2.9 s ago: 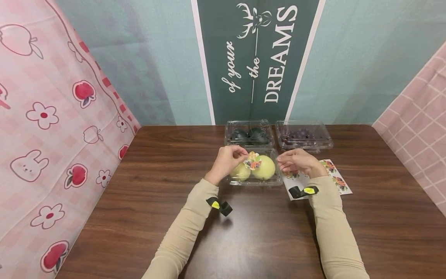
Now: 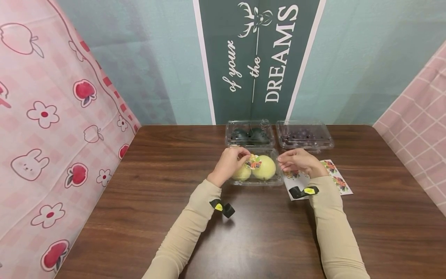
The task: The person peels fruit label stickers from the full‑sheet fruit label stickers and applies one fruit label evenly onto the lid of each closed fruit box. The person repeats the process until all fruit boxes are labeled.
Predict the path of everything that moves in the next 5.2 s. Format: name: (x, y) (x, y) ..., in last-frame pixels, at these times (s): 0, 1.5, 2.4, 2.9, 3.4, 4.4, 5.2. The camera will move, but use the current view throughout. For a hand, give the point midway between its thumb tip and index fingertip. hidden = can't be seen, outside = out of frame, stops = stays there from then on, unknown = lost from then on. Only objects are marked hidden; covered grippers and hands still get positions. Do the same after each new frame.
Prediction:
left hand: (255, 157) (264, 167) (267, 156) (260, 159) (257, 153) (260, 149) (246, 152)

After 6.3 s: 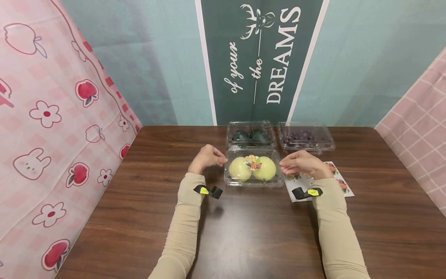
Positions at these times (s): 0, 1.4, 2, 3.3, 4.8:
clear box of yellow fruit: (254, 168) (225, 168) (217, 167) (197, 163) (196, 156)
colorful fruit label sticker: (253, 163) (224, 162) (216, 162) (195, 158) (195, 151)
left hand: (229, 162) (203, 160) (194, 162) (174, 158) (172, 159)
right hand: (286, 166) (256, 167) (248, 171) (225, 168) (220, 171)

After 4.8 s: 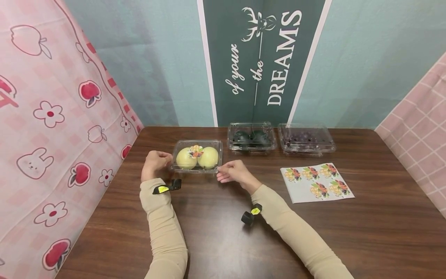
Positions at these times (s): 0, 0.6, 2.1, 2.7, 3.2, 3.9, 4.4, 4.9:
clear box of yellow fruit: (197, 157) (198, 149) (200, 143) (202, 138) stops
colorful fruit label sticker: (196, 152) (197, 144) (199, 138) (200, 133) stops
left hand: (174, 159) (175, 150) (178, 151) (180, 146) (180, 145) (178, 145) (178, 142) (194, 139)
right hand: (221, 172) (221, 162) (220, 157) (221, 151) (221, 150) (223, 155) (234, 156) (249, 156)

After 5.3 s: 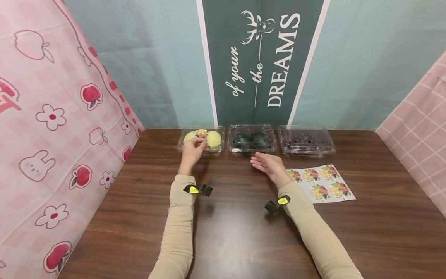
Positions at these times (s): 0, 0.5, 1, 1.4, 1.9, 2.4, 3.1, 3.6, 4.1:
left hand: (209, 142) (225, 144) (231, 150) (232, 150) (235, 151) (235, 153) (235, 154) stops
right hand: (261, 154) (269, 153) (278, 151) (278, 150) (279, 150) (279, 154) (282, 156) (283, 159) (283, 159)

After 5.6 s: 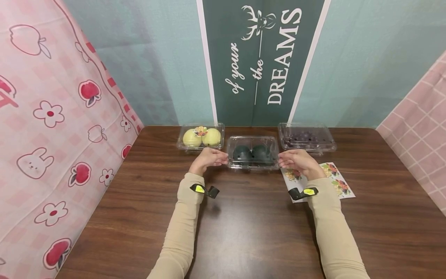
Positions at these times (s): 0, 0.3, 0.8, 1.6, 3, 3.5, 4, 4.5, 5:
clear box of dark green avocados: (252, 153) (252, 156) (252, 162) stops
left hand: (232, 156) (231, 160) (230, 165) (230, 161) (227, 156) (227, 155) stops
right hand: (284, 157) (284, 162) (286, 167) (286, 163) (297, 161) (317, 165) unknown

